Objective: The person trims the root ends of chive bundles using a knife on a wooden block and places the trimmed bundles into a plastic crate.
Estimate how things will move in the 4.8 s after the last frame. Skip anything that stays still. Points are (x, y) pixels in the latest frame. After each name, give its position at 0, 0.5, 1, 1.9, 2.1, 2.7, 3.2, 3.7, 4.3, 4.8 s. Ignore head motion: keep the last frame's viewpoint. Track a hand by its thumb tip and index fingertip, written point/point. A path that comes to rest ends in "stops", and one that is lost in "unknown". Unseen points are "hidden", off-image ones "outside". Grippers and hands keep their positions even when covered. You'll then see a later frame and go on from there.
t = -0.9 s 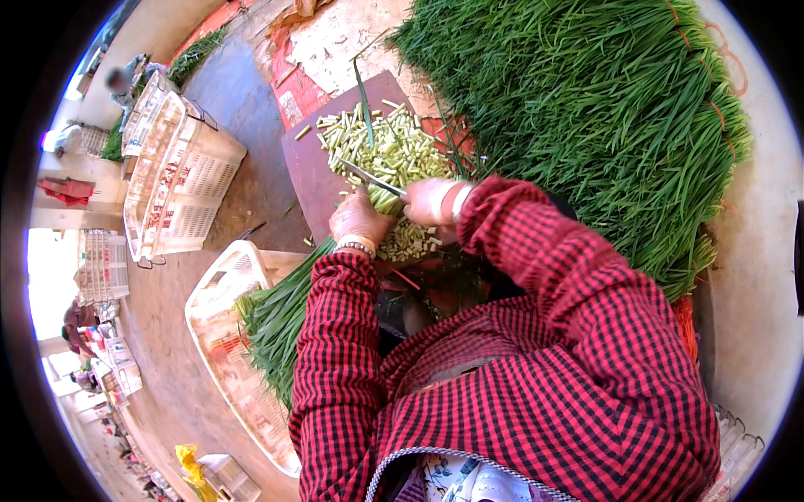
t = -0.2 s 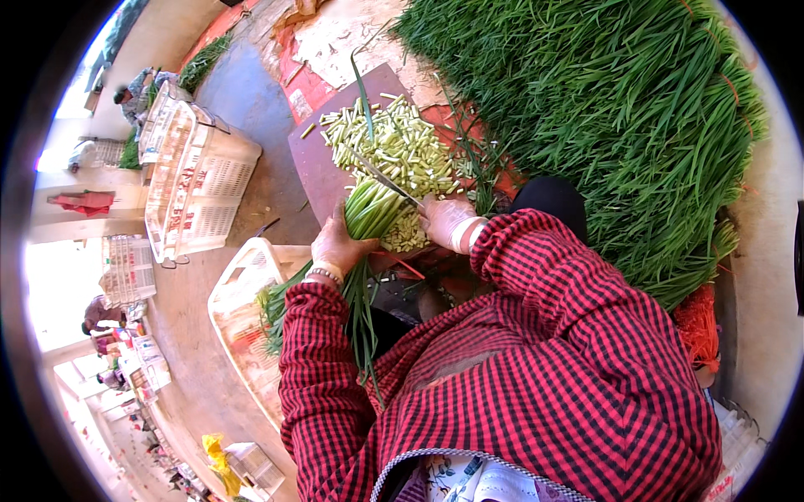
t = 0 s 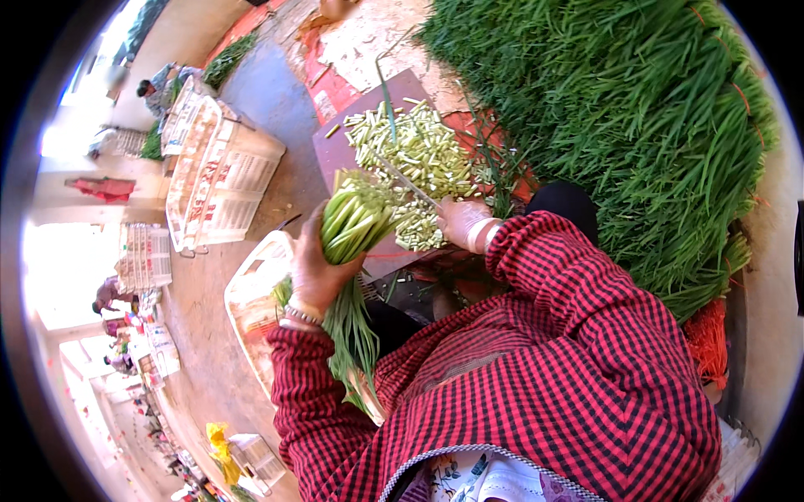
chive bundle tied with a red band: (345, 276) (389, 237) (343, 294) (335, 282) (358, 273) (316, 273) (326, 271) (308, 254) (350, 255) (350, 271)
knife with a wooden handle: (417, 191) (434, 237) stops
left hand: (364, 253)/(326, 206) (396, 312)/(388, 285) (296, 293)/(312, 254) (312, 317)/(305, 284) (319, 313)/(318, 282) (330, 300)/(323, 274) (328, 298)/(330, 270) (287, 280)/(287, 254) (320, 258)/(338, 233) (301, 279)/(296, 262)
right hand: (439, 218)/(448, 211) (410, 242)/(403, 260) (413, 340)/(402, 323) (330, 213)/(325, 174) (404, 168)/(402, 149) (340, 282)/(315, 255) (338, 269)/(344, 260) (423, 282)/(411, 220) (387, 315)/(370, 262) (405, 183)/(400, 162)

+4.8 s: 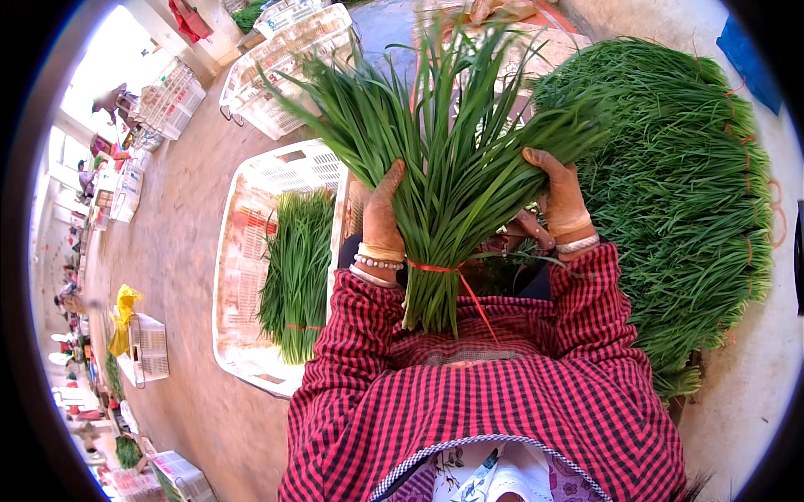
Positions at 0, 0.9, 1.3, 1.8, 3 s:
chive bundle tied with a red band: (442, 186) (479, 142) (524, 130) (318, 211) (320, 255)
left hand: (401, 162)/(401, 150) (465, 151)/(518, 155) (495, 179)/(381, 92) (271, 241)/(281, 210) (265, 289)/(276, 264)
right hand: (530, 152)/(527, 140) (558, 147)/(541, 132) (599, 61)/(567, 39) (348, 251)/(324, 162) (359, 267)/(368, 256)

